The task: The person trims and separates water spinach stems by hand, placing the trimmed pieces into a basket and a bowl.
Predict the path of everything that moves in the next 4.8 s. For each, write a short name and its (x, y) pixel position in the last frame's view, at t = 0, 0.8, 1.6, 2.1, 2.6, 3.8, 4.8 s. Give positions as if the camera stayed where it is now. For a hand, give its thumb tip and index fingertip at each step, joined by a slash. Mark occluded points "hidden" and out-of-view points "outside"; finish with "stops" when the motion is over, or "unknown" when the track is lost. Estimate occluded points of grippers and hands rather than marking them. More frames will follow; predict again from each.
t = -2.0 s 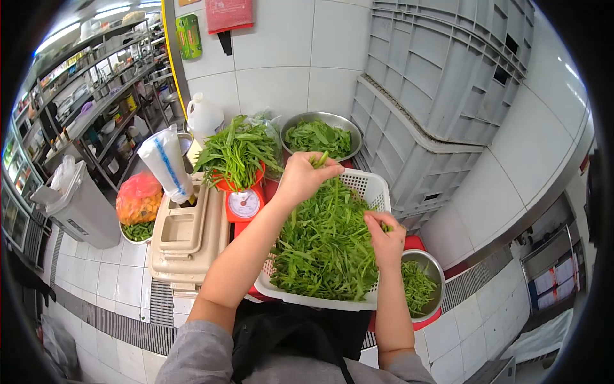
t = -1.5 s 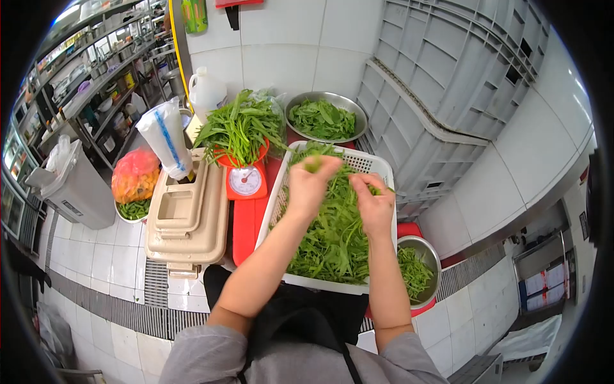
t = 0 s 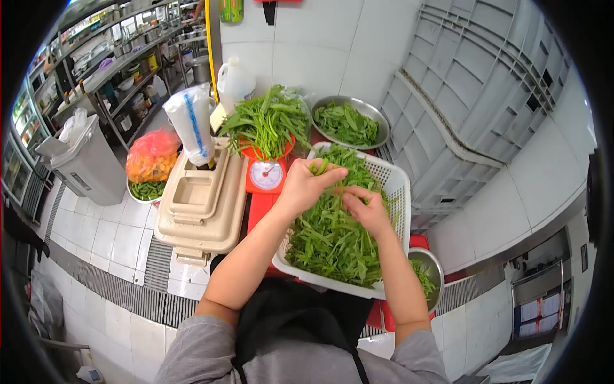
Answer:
bunch of leafy water spinach: (347, 206) (338, 198) (344, 208) (341, 207) (331, 199) (255, 119) hidden
handful of short water spinach stem ends: (318, 169) (297, 169) (292, 173) (315, 179) hidden (157, 262) (251, 191)
left hand: (344, 171)/(343, 174) (309, 183)/(310, 182) (315, 168)/(316, 176) (337, 184)/(335, 188) (331, 217)/(321, 213) (167, 251)/(174, 253) (271, 182)/(265, 201)
right hand: (343, 199)/(337, 195) (334, 195)/(334, 195) (344, 188)/(344, 184) (361, 161)/(357, 178) (336, 189)/(335, 187) (263, 124)/(272, 121) (424, 244)/(423, 242)

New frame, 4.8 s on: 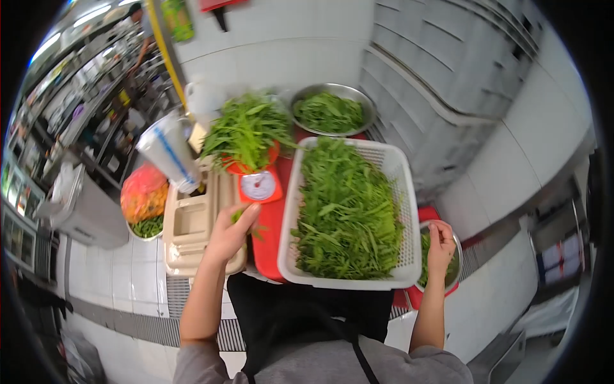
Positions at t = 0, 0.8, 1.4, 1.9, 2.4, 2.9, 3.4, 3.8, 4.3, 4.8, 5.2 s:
single water spinach stalk: hidden hidden hidden hidden hidden hidden hidden hidden (305, 184) (309, 204) (284, 260)
left hand: (257, 205)/(257, 225) (476, 238)/(478, 231) (374, 250)/(385, 220) (345, 260)/(361, 235) (318, 269)/(327, 255) (360, 199)/(355, 198) (333, 225)/(331, 220) (333, 255)/(334, 250) (300, 142)/(304, 132) (301, 167)/(305, 156) (258, 228)/(259, 221)
right hand: (433, 225)/(432, 223) (474, 293)/(472, 292) (451, 263)/(454, 256) (395, 240)/(393, 232) (389, 228)/(385, 224) (373, 191)/(368, 184) (365, 198)/(363, 194) (372, 206)/(369, 209) (364, 193)/(363, 189) (343, 188)/(327, 187) (296, 172)/(292, 169)

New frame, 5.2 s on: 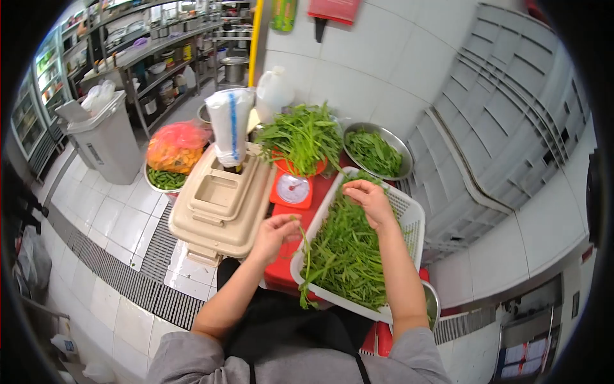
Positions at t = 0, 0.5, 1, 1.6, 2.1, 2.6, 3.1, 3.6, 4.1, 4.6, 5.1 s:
single water spinach stalk: (307, 259) (297, 234) (298, 245) (298, 236) (156, 249) (81, 341) (279, 231) hidden hidden hidden hidden
handful of short water spinach stem ends: hidden hidden hidden hidden hidden (56, 330) (138, 274) hidden hidden hidden hidden
left hand: (297, 222)/(299, 217) (276, 202)/(277, 197) (277, 216)/(279, 207) (242, 214)/(247, 210) (123, 224)/(116, 214) (47, 329)/(56, 329) (121, 253)/(121, 255) (285, 243)/(286, 251) (341, 251)/(341, 253) (385, 271)/(383, 266) (392, 264)/(387, 260)
right hand: (349, 190)/(345, 186) (443, 299)/(446, 296) (296, 238)/(294, 233) (294, 231)/(292, 229) (132, 223)/(127, 217) (55, 323)/(46, 322) (292, 181)/(283, 184) (380, 275)/(381, 257) (396, 256)/(399, 244) (437, 274)/(434, 268) (424, 278)/(421, 275)

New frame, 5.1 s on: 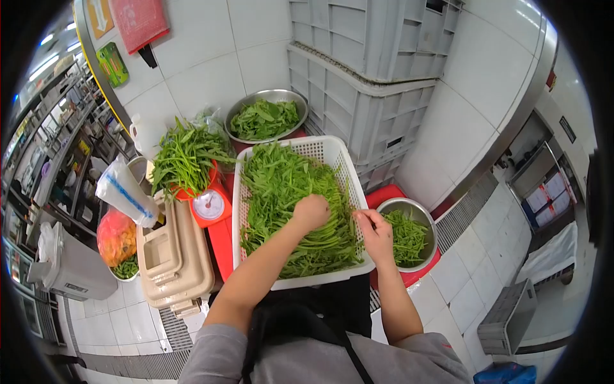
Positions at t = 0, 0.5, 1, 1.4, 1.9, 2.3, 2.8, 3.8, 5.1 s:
bunch of leafy water spinach: (359, 240) (336, 214) (301, 199) (349, 213) (368, 235) (350, 234) (303, 223) (368, 244) (295, 205)
handful of short water spinach stem ends: hidden (267, 104) (267, 150) (256, 191) (273, 171) (289, 153) (266, 176) (316, 195) (198, 162)
left hand: (330, 214)/(324, 212) (282, 111)/(271, 117) (292, 151)/(278, 155) (256, 171)/(256, 180) (336, 243)/(330, 239) (313, 161)/(308, 162) (290, 175)/(284, 176) (328, 203)/(321, 201) (175, 140)/(190, 154)
right hand: (360, 214)/(357, 213) (338, 188)/(332, 188) (289, 169)/(292, 168) (358, 192)/(357, 191) (405, 188)/(394, 208) (340, 206)/(338, 205) (293, 204)/(294, 202) (383, 197)/(377, 217) (293, 157)/(289, 157)

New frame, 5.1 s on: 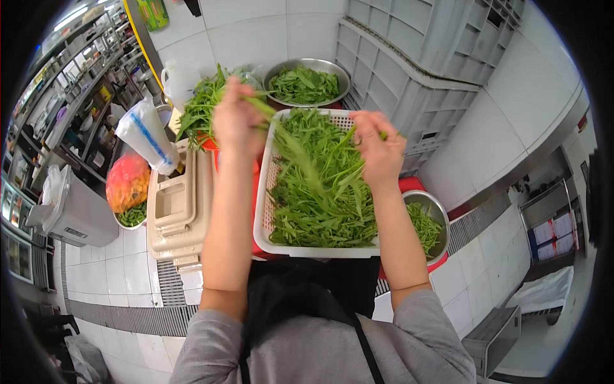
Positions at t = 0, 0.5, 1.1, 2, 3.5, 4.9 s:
bunch of leafy water spinach: (349, 168) (322, 127) (408, 178) (353, 184) (391, 212) (387, 207)
handful of short water spinach stem ends: (251, 104) hidden hidden (324, 132) hidden (295, 132)
left hand: (230, 77)/(245, 94) (305, 187)/(305, 179) (355, 210)/(352, 209) (356, 143)/(352, 145) (346, 223)/(339, 216) (314, 140)/(305, 140)
right hand: (357, 120)/(351, 119) (322, 63)/(318, 62) (452, 132)/(444, 138) (349, 154)/(352, 156) (418, 165)/(412, 181) (421, 159)/(414, 171)

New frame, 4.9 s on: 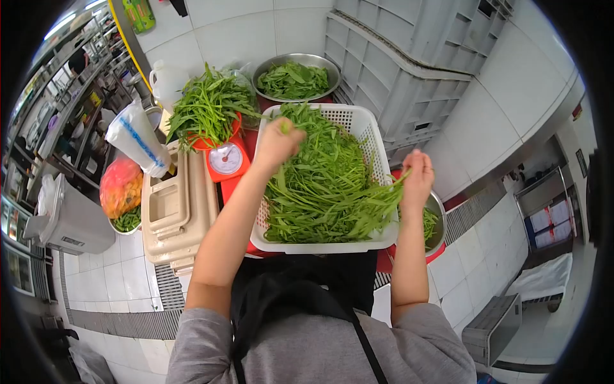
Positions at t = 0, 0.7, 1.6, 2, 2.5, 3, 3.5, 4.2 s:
bunch of leafy water spinach: (382, 200) (390, 209) (415, 202) (398, 206) (345, 166) (347, 180) (388, 191) (353, 179)
handful of short water spinach stem ends: (285, 128) (335, 157) (342, 142) (345, 135) (315, 94) (311, 115) (306, 104) (298, 87)
left hand: (305, 134)/(295, 136) (348, 171)/(341, 166) (344, 201)/(343, 196) (359, 156)/(351, 149) (347, 109)/(332, 107) (341, 123)/(332, 126) (331, 205)/(326, 202) (331, 94)/(325, 99)
right hand: (414, 150)/(408, 163) (394, 169)/(394, 171) (438, 156)/(438, 155) (406, 168)/(405, 166) (336, 131)/(337, 127) (338, 140)/(339, 138) (422, 146)/(417, 159) (344, 143)/(343, 140)

